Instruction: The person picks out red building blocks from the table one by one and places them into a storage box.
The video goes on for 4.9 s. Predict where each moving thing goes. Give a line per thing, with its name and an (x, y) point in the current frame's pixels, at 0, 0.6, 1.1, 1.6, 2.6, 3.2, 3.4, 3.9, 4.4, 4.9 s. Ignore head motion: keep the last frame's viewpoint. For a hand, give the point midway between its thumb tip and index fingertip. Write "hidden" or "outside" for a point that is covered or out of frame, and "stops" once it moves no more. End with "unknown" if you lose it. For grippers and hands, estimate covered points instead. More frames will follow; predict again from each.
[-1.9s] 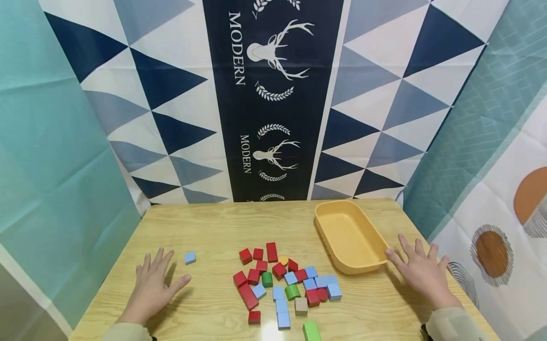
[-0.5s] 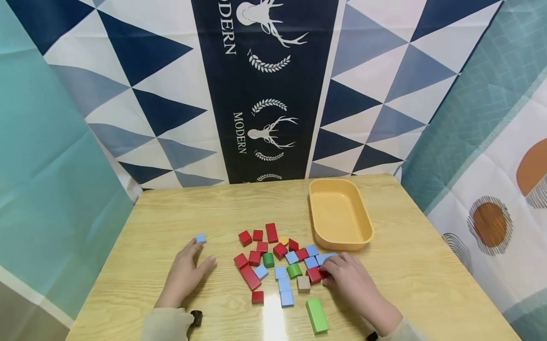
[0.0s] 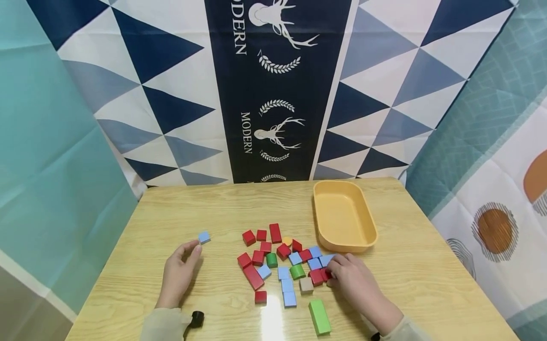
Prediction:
yellow storage box: (344, 216) (344, 216) (344, 216) (343, 216) (338, 231) (323, 226) stops
red cylinder block: (327, 275) (323, 278) (350, 232) (334, 240) (324, 254) stops
red cube block: (316, 278) (316, 278) (316, 278) (316, 278) (311, 277) (284, 250) (289, 248) (301, 244) (313, 239) (309, 238)
long green block: (320, 317) (320, 317) (320, 317) (320, 317) (321, 314) (295, 279) stops
light blue cube block: (342, 273) (342, 273) (342, 273) (342, 273) (327, 278) stops
left hand: (208, 244) (208, 245) (209, 245) (209, 245) (332, 308) (310, 276) (301, 256) (298, 242) (323, 237) (299, 247)
right hand: (336, 278) (334, 282) (358, 233) (344, 247) (347, 268) (330, 264) stops

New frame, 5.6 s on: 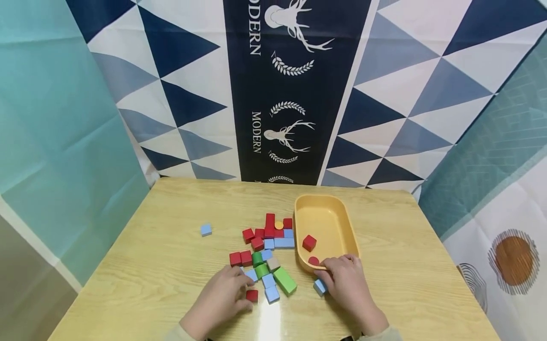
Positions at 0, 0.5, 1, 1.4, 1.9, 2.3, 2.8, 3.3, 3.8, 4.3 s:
small red block: (252, 296) (258, 295) hidden hidden hidden hidden (308, 256) stops
long red block: (236, 274) (236, 274) (236, 274) (236, 274) (236, 274) (236, 274) (236, 274) (230, 281) (229, 278) (279, 254)
left hand: (262, 295) (272, 297) (275, 296) (277, 272) (325, 242) (325, 252) (267, 248) (244, 284) (243, 280) (291, 255)

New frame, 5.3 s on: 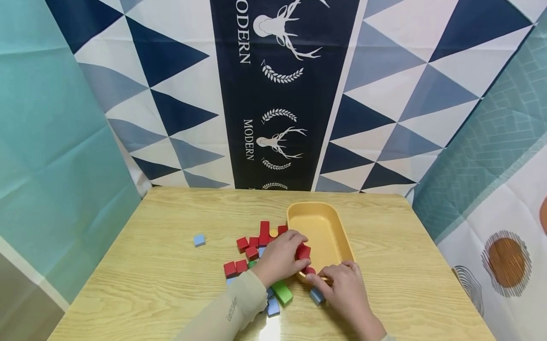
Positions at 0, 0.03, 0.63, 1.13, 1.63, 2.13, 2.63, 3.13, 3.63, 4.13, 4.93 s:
red cube block: (230, 269) (230, 269) (229, 269) (228, 269) (226, 273) (232, 249) (307, 249) (327, 264) stops
red cube block: (241, 266) (241, 266) (241, 266) (241, 266) (241, 266) (241, 266) (241, 266) (241, 266) (241, 265) (241, 265) (274, 256)
left hand: (317, 252) (317, 252) (264, 267) (246, 272) (246, 277) (255, 251) (326, 249) (324, 259) (266, 255) (254, 262) (288, 256)

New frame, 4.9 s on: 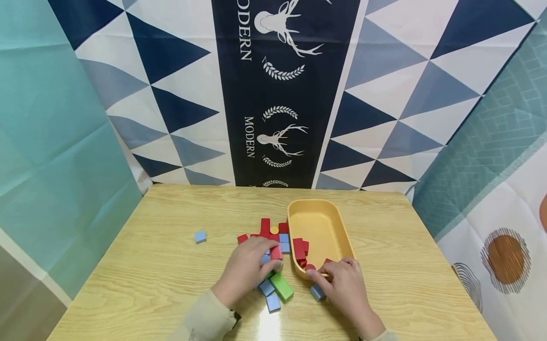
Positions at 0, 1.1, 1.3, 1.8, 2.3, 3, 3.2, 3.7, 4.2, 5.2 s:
red cube block: (275, 253) (326, 254) stops
red cube block: (243, 239) (243, 239) (243, 239) (243, 239) (243, 242) (243, 236) (259, 237) (307, 245) (318, 260) (318, 260)
left hand: (289, 253) (321, 251) (314, 249) (264, 241) (256, 244) (258, 237) (275, 237) (321, 246) (318, 252) (260, 246)

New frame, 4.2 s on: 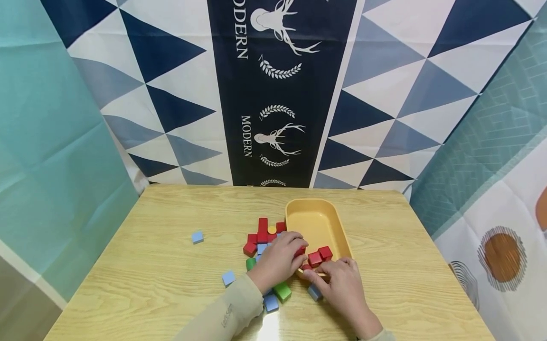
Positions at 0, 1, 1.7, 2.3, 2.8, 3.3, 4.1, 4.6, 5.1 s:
red cube block: (250, 249) (249, 249) (251, 249) (259, 242) (302, 238) (307, 240) (329, 238) stops
red cube block: (252, 239) (252, 239) (252, 239) (252, 239) (252, 239) (252, 239) (254, 238) (256, 239) (261, 225)
left hand: (316, 252) (258, 246) (265, 251) (275, 242) (317, 238) (313, 238) (265, 237) (266, 245) (274, 228)

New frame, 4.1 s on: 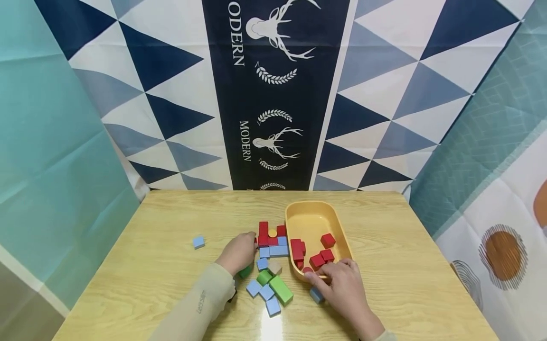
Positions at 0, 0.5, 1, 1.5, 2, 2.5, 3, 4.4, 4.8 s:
red cube block: (255, 242) (256, 242) (261, 228) (306, 242) (317, 244) stops
long red block: (263, 229) (263, 229) (263, 229) (263, 229) (263, 229) (263, 232) (250, 230) (300, 224) (312, 224)
left hand: (266, 240) (266, 248) (274, 231) (319, 239) (307, 240) (274, 232) (260, 237) (311, 220) (288, 220)

